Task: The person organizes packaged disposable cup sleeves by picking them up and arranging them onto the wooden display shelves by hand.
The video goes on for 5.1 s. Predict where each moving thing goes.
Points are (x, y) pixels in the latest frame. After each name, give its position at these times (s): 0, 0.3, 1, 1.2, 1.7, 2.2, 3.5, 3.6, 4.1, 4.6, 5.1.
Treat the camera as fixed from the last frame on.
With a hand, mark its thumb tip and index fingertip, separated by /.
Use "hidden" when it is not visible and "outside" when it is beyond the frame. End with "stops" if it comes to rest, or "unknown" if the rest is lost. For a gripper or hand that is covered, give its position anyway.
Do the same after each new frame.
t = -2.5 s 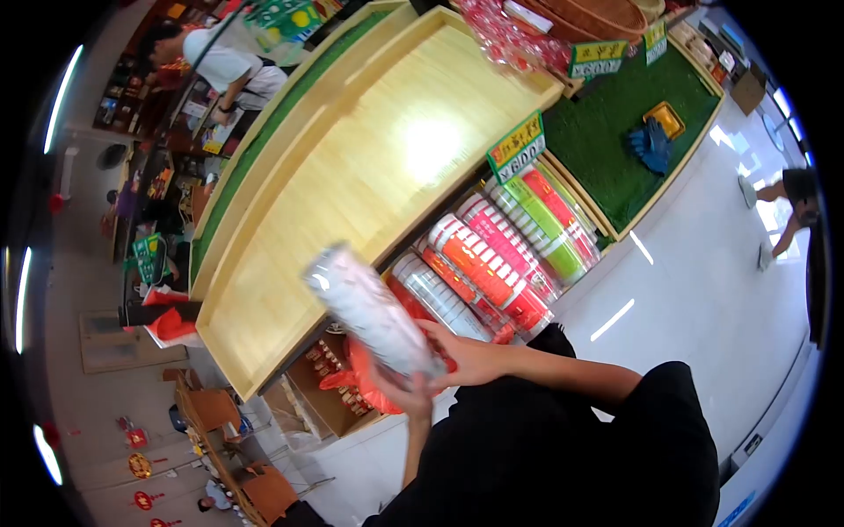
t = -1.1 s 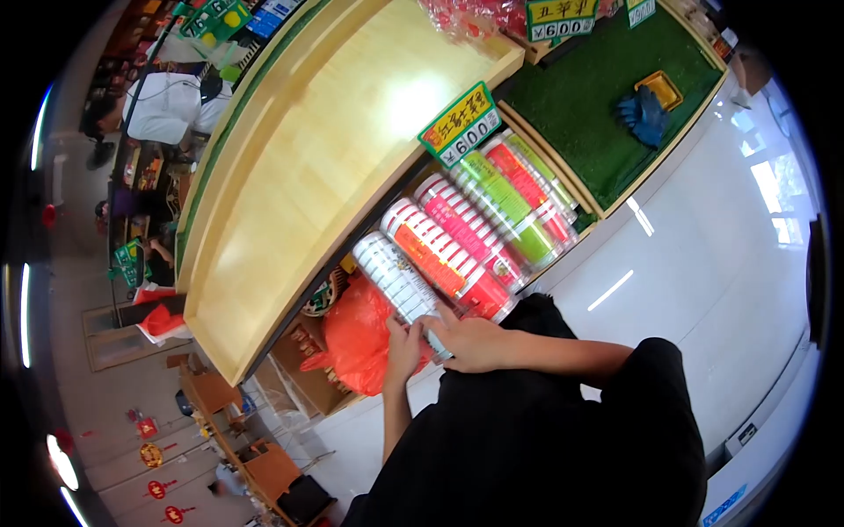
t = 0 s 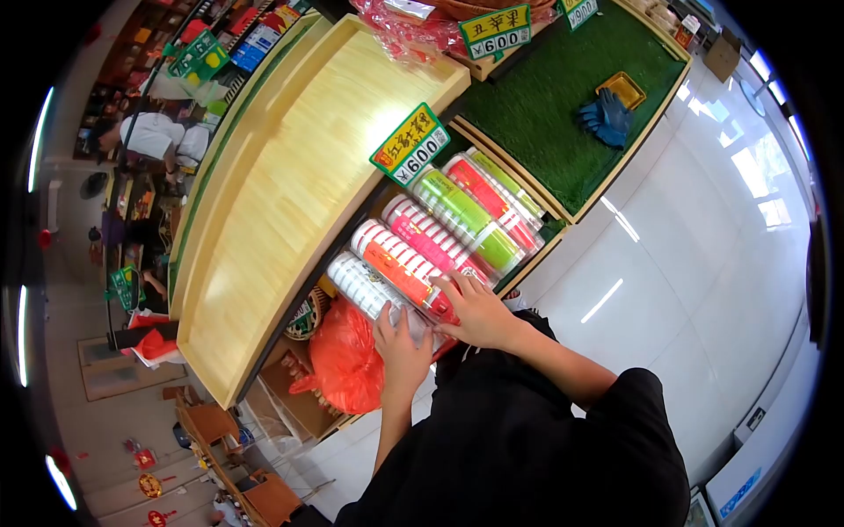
red-orange cup sleeve: (406, 271) (411, 272) (463, 349) (453, 351) (525, 262) (559, 170) (405, 71) (400, 70) (400, 63) (380, 62) (370, 67)
left hand: (428, 330)/(399, 308) (461, 345)/(420, 310) (498, 414)/(448, 384) (498, 430)/(441, 391) (561, 370)/(523, 311) (625, 277)/(581, 209) (503, 145)/(463, 121) (500, 132)/(459, 110) (477, 100)/(442, 100) (464, 73)/(405, 76) (489, 98)/(445, 80)
right hand: (442, 327)/(437, 279) (445, 335)/(451, 279) (479, 426)/(497, 377) (478, 431)/(492, 381) (568, 349)/(574, 290) (653, 232)/(630, 184) (473, 94)/(462, 70) (470, 106)/(466, 72) (457, 105)/(453, 66) (454, 91)/(438, 75) (541, 158)/(524, 150)

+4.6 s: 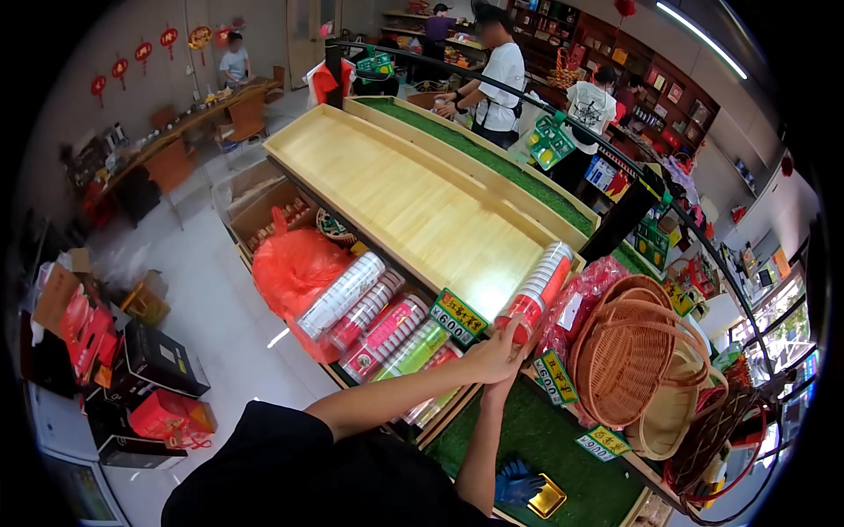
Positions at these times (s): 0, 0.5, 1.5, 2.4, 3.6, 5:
green cup sleeve: (413, 353) (413, 353) (413, 353) (391, 368) (324, 281) (515, 246)
left hand: (517, 355)/(514, 312) (503, 375)/(517, 342) (365, 413)/(361, 420) (333, 404)/(345, 408) (264, 322)/(265, 321) (467, 277)/(459, 279)
right hand: (507, 349)/(523, 337) (461, 418)/(468, 406) (437, 387)/(446, 375) (447, 374)/(462, 357) (405, 271)/(413, 244) (542, 214)/(574, 208)

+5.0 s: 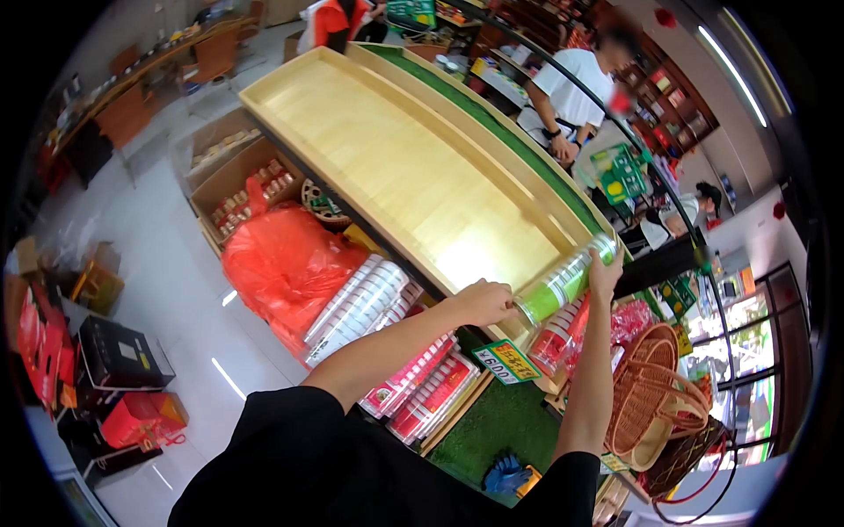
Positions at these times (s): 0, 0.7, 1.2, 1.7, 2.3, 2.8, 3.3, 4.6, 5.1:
white cup sleeve with black lettering: (359, 311) (359, 311) (359, 311) (359, 311) (359, 311) (341, 368) (341, 355) (504, 264) (523, 264)
green cup sleeve: (564, 281) (544, 298) (542, 293) (546, 296) (535, 302) stops
left hand: (518, 315)/(502, 311) (509, 339)/(498, 314) (506, 338)/(498, 316) (506, 338)/(499, 318) (388, 354)/(395, 346) (339, 399)/(339, 380) (343, 404)/(332, 364) (454, 314)/(462, 267) (478, 298)/(494, 263)
right hand: (592, 247)/(621, 244) (573, 261)/(594, 262) (567, 251)/(587, 253) (574, 259)/(590, 259) (499, 335)/(505, 322) (394, 352)/(410, 327) (341, 380)/(369, 346) (546, 217)/(563, 221) (569, 237)/(578, 240)

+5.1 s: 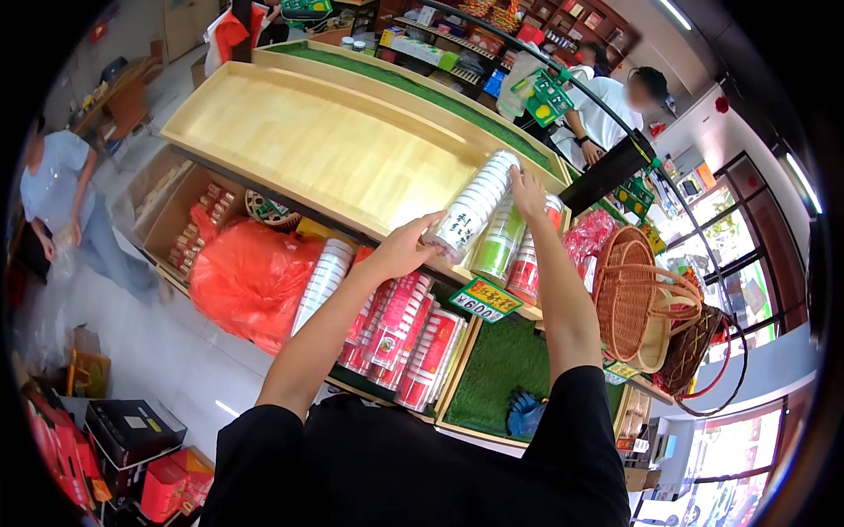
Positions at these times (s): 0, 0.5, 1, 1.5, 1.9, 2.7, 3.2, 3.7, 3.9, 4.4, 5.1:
white cup sleeve: (322, 286) (322, 286) (322, 286) (322, 286) (308, 292) (310, 299) (310, 299) (310, 299) (310, 299) (320, 270) (324, 291)
left hand: (438, 247)/(443, 210) (444, 255)/(449, 219) (443, 256)/(448, 220) (394, 260)/(398, 245) (297, 335)/(292, 320) (310, 380)/(304, 371) (237, 336)/(234, 309) outside outside/(214, 522) (322, 293)/(317, 276) (323, 349)/(322, 329)

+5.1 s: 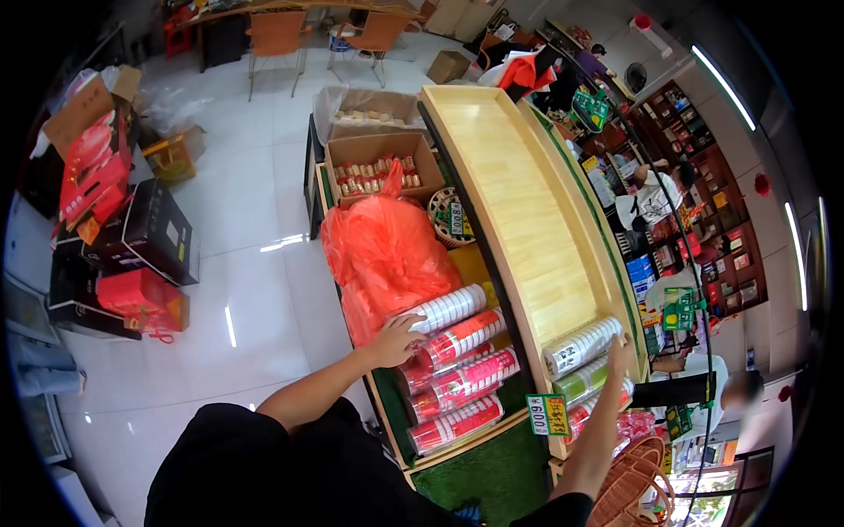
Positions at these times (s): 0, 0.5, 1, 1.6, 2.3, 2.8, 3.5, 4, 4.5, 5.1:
white cup sleeve: (439, 312) (430, 311) (421, 305) (421, 313) (426, 321) (421, 330) (407, 320) (392, 313) (512, 302) (574, 315)
left hand: (411, 350)/(424, 337) (394, 343)/(386, 313) (386, 347)/(389, 311) (371, 357)/(378, 322) (368, 312)/(379, 334) (378, 322)/(388, 349) (382, 314)/(394, 341) (355, 312)/(365, 334) (499, 336)/(517, 306) (537, 353)/(551, 333)
right hand: (618, 336)/(625, 335) (412, 450)/(424, 436) (390, 488)/(399, 482) (416, 489)/(417, 484) (367, 329)/(384, 318) (421, 350)/(443, 344) (442, 350)/(455, 340) (473, 320)/(484, 308) (602, 339)/(616, 330) (645, 321)/(646, 319)

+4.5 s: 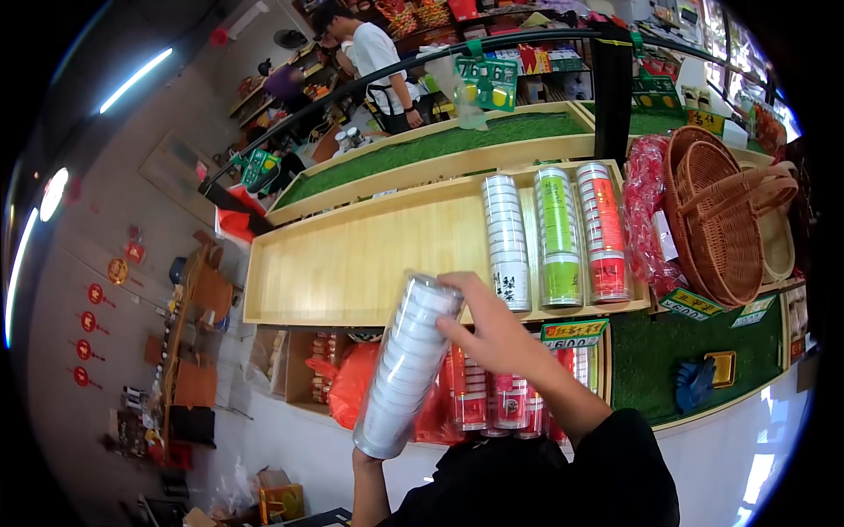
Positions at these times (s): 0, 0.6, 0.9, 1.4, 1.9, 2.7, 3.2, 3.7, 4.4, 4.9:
white cup sleeve: (407, 365) (475, 252) (478, 236) (486, 246) stops
left hand: (398, 442)/(400, 380) (480, 342)/(468, 308) (484, 310)/(468, 283) (493, 318)/(472, 291) (492, 317)/(471, 294) (495, 317)/(470, 291) (493, 321)/(470, 293) (495, 319)/(471, 293) (492, 320)/(470, 290) (475, 316)/(470, 293)
right hand: (444, 319)/(447, 277) (474, 176)/(482, 156) (471, 172)/(482, 159) (484, 189)/(491, 176) (487, 187)/(494, 174) (501, 185)/(497, 173) stops

